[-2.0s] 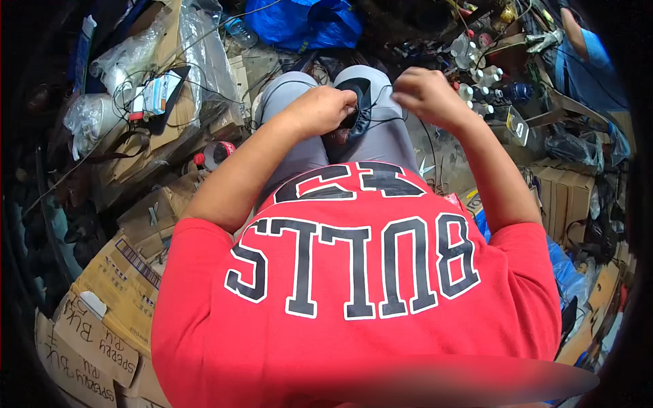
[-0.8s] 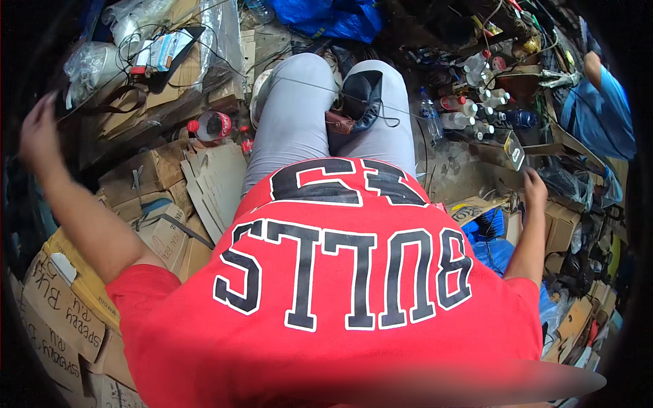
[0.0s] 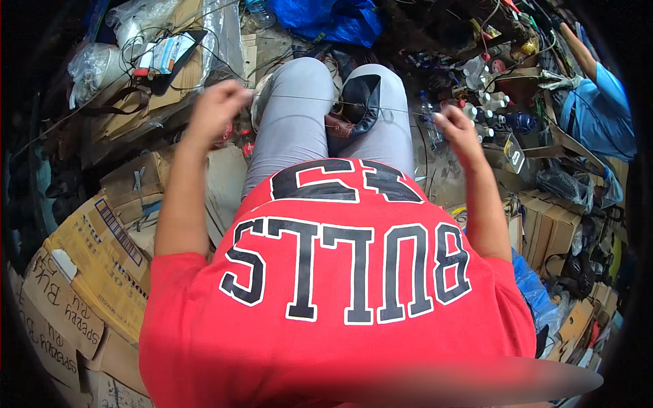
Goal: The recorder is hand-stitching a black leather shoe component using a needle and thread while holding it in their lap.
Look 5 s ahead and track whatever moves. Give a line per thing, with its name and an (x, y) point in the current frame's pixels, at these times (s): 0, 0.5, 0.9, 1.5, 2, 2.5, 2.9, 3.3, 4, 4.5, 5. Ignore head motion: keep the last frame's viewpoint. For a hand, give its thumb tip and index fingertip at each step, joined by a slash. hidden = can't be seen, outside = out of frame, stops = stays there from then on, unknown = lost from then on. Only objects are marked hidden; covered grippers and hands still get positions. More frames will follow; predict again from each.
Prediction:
black thread: (332, 102) (396, 113) (397, 117) (384, 111) (373, 107) (389, 112) (317, 88) (395, 121) stops
left hand: (249, 94)/(243, 103) (344, 104)/(355, 80) (370, 105)/(372, 91) (363, 112)/(375, 108) (337, 118)/(338, 100) (320, 44)/(308, 70) (271, 46)/(279, 51) (383, 99)/(379, 82) (372, 100)/(382, 95) stops
right hand: (435, 117)/(441, 125) (413, 103)/(408, 93) (396, 110)/(389, 105) (396, 120)/(382, 114) (392, 110)/(390, 106) (434, 82)/(432, 107) (443, 129)/(444, 115) (387, 117)/(392, 116) (401, 113)/(392, 105) stops

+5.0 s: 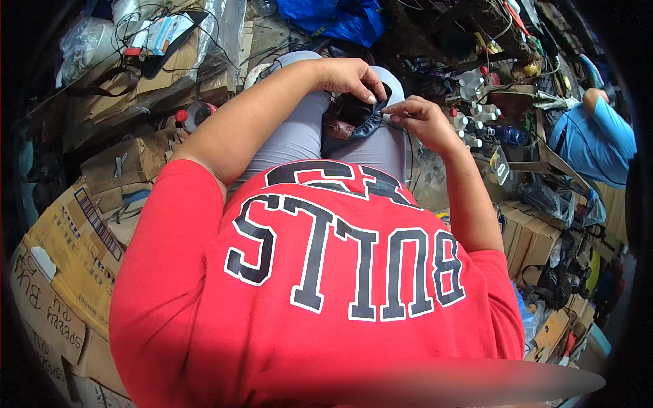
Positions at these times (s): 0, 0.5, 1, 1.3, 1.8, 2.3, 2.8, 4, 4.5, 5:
black thread: (393, 126) (341, 99) (283, 77) (283, 78) (283, 77) (286, 75) (386, 114) (384, 111) (311, 78) (375, 109)
left hand: (371, 105)/(383, 100) (352, 77)/(375, 69) (344, 102)/(356, 99) (345, 103)/(359, 102) (351, 106)/(360, 106) (353, 111)/(358, 102) (348, 104)/(346, 100) (315, 107)/(319, 103) (361, 120)/(357, 131) unknown
right hand: (394, 121)/(387, 112) (388, 118)/(384, 110) (396, 128)/(382, 114) (401, 121)/(382, 111) (398, 122)/(381, 110) (385, 117)/(380, 106) (389, 110)/(395, 110) (403, 112)/(405, 109) (393, 84)/(385, 90) (508, 192)/(511, 188)

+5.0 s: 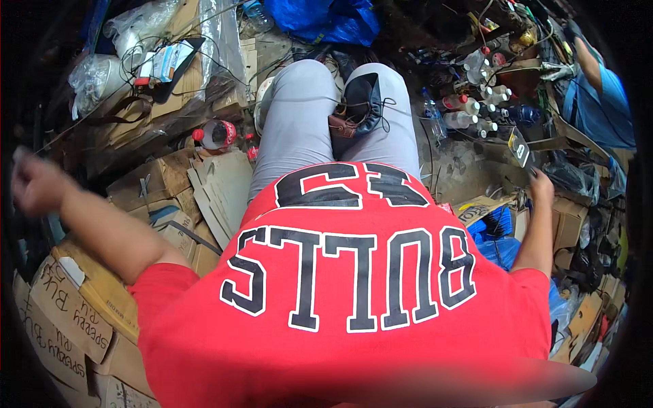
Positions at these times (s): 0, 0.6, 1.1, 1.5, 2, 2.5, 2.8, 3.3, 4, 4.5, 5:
black thread: (386, 107) (346, 102) (387, 106) (397, 108) (413, 129) (286, 98) stops
right hand: (528, 173)/(531, 169) (429, 112)/(432, 118) (421, 100)/(417, 90) (393, 101)/(389, 95) (390, 110)/(387, 104) (397, 115)/(391, 108) (398, 108)/(390, 105) (379, 89)/(385, 79) (374, 96)/(380, 99) (381, 92)/(387, 99) (380, 94)/(387, 99)

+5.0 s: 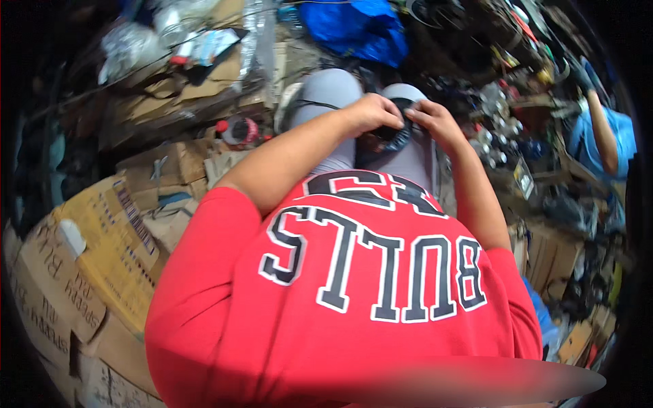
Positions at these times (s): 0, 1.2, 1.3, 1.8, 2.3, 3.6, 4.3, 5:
black thread: (316, 104) (316, 104) (316, 104) (316, 104) (316, 104) (398, 121) (438, 145) (440, 165)
sewing needle: hidden (420, 124) (413, 126) (403, 121) hidden hidden (410, 121) (406, 123)
left hand: (402, 126)/(401, 124) (395, 128)/(396, 126) (391, 127)/(394, 124) (389, 122)/(392, 117) (397, 106)/(399, 95) (360, 118)/(358, 114) (397, 120)/(397, 110) (402, 122)/(404, 116)
right hand: (407, 113)/(412, 118) (435, 127)/(429, 115) (423, 131)/(421, 124) (413, 124)/(415, 123) (411, 128)/(411, 124) (432, 118)/(432, 122) (421, 123)/(416, 115) (413, 130)/(412, 123)

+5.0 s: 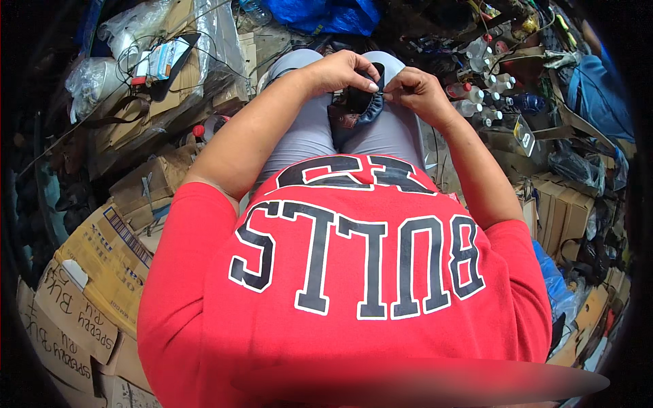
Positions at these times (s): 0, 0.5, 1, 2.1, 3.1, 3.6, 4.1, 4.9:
black thread: (426, 133) (426, 133) (426, 133) (311, 123) (314, 120) stops
sewing needle: (383, 93) hidden hidden hidden hidden (397, 101) (393, 99) (384, 99)
left hand: (377, 92)/(378, 86) (368, 98)/(380, 93) (365, 85)/(368, 69) (289, 85)/(283, 64) (383, 92)/(382, 78) (378, 92)/(387, 87) stops
right hand: (391, 99)/(389, 92) (394, 96)/(390, 94) (386, 92)/(386, 92) (434, 84)/(430, 61) (389, 109)/(396, 114) (407, 105)/(401, 99) (406, 101)/(399, 97) (393, 106)/(388, 99)

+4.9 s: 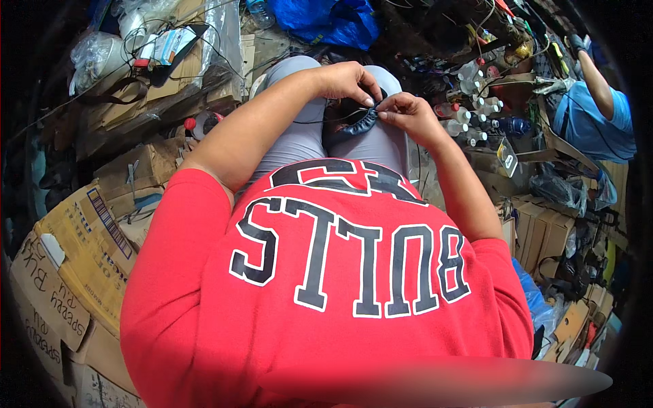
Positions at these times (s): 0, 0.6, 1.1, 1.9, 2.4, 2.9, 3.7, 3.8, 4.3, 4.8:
black thread: (306, 122) (342, 94) (279, 88) (276, 89) (280, 88) (378, 111) (385, 114) (384, 115) (377, 108) (340, 98)
sewing needle: (374, 110) (370, 110) (369, 108) (370, 108) (374, 107) (382, 109) (404, 95) (407, 93) (421, 84) hidden
left hand: (369, 108)/(378, 99) (282, 85)/(298, 78) (342, 106)/(355, 102) (351, 108)/(360, 103) (350, 111)/(354, 101) (341, 106)/(339, 101) (354, 105)/(355, 102) (354, 105)/(353, 101) (288, 90)/(287, 89) (219, 80)/(218, 79)
right hand: (383, 118)/(378, 110) (384, 131)/(374, 115) (397, 118)/(379, 109) (389, 116)/(376, 107) (381, 114)/(375, 103) (387, 106)/(389, 108) (403, 94)/(404, 89) (391, 103)/(392, 100) (426, 90)/(423, 91) (440, 132)/(439, 121)

